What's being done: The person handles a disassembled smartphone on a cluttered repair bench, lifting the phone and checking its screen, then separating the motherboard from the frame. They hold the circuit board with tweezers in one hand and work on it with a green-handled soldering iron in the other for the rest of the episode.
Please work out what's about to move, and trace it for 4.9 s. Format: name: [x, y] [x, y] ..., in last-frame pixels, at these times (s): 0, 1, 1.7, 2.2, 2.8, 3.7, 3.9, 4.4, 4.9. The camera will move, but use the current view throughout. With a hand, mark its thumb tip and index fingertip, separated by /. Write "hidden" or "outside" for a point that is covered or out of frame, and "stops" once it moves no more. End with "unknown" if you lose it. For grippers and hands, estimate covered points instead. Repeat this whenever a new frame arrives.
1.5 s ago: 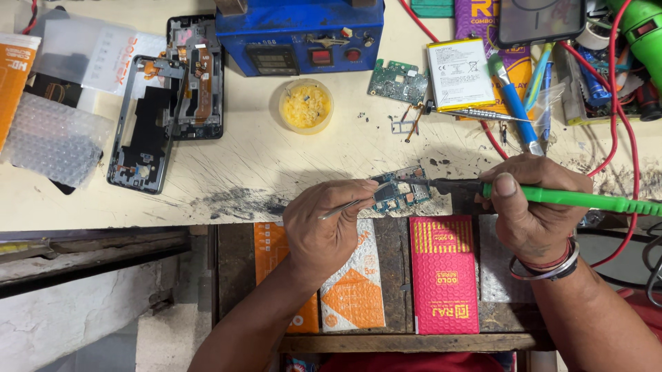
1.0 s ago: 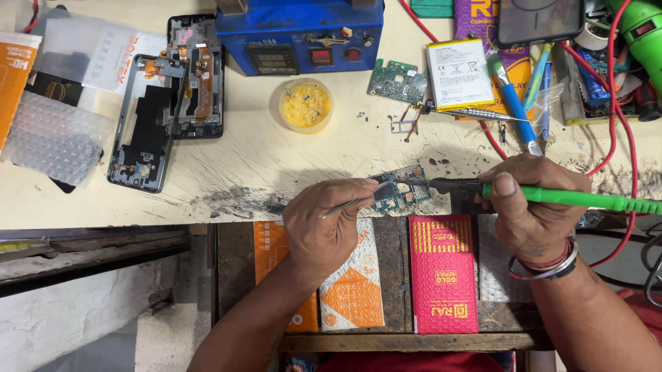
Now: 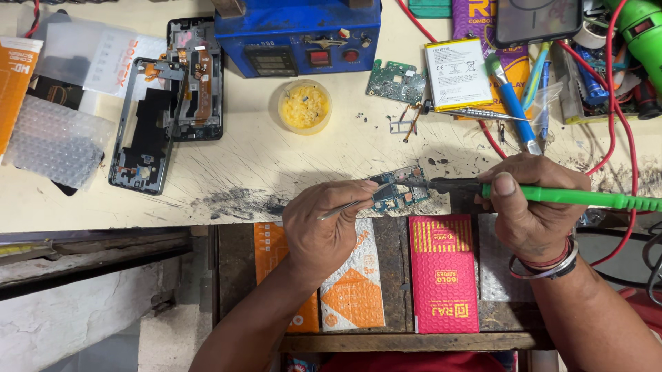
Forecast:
green-handled soldering iron: [538, 194] [537, 194] [534, 192] [530, 190] stops
right hand: [502, 173]/[497, 188] [504, 172]/[496, 187] [500, 172]/[493, 180] [496, 172]/[490, 178] [493, 170]/[488, 177] stops

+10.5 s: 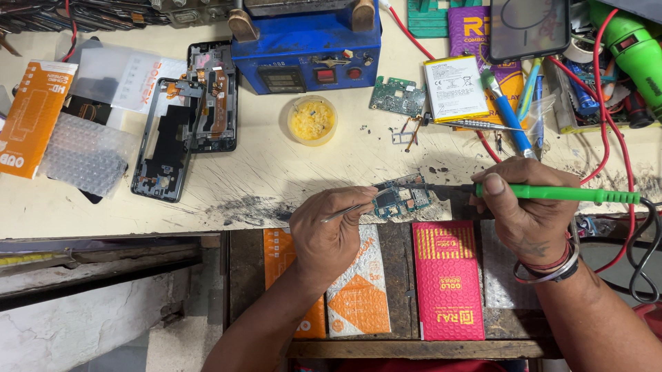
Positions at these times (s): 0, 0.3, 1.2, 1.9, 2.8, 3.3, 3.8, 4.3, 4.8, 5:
green-handled soldering iron: [525, 191] [526, 191] [527, 190] [526, 189] [522, 189] [523, 190] [526, 189] [539, 190] [544, 192] [548, 191]
right hand: [491, 175]/[486, 183] [490, 175]/[485, 185] [491, 174]/[486, 183] [492, 172]/[485, 183] [488, 173]/[484, 183] [488, 174]/[483, 184] [493, 173]/[486, 184] [508, 169]/[501, 188] [515, 172]/[507, 193] [520, 171]/[511, 194]

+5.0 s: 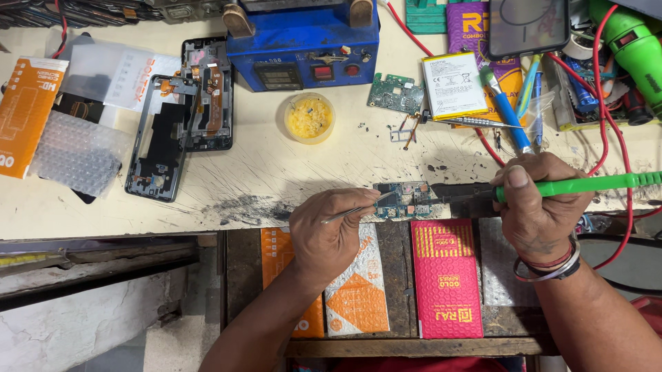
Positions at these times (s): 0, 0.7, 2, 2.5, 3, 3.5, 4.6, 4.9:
green-handled soldering iron: [546, 189] [532, 194] stops
right hand: [519, 169]/[509, 192] [500, 175]/[495, 186] stops

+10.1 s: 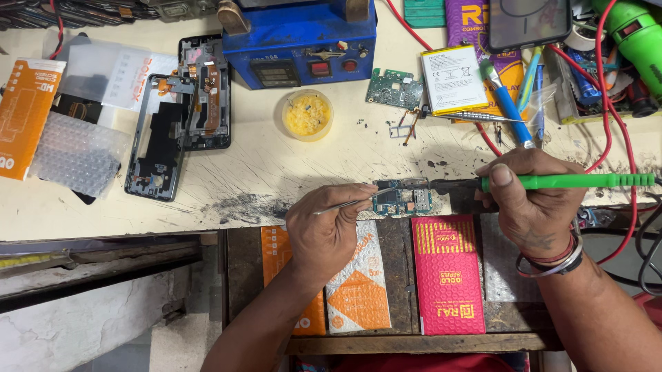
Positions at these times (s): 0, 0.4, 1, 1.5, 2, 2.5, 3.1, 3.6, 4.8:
green-handled soldering iron: [533, 182] [533, 182] [518, 166] [518, 158] [514, 164] [528, 177] [533, 181] stops
metal tweezers: [354, 202] [355, 201] [352, 189] [355, 183] [354, 187] [353, 198] stops
left hand: [370, 195]/[365, 192] [369, 195]/[364, 195] [368, 184]/[364, 182] [366, 178]/[366, 177] [366, 182]/[364, 182] [367, 190]/[365, 190] [370, 195]/[365, 193] stops
right hand: [499, 167]/[489, 183] [501, 168]/[493, 181] [489, 153]/[479, 165] [489, 144]/[477, 154] [485, 151]/[474, 162] [498, 160]/[487, 172] [500, 165]/[491, 177] stops

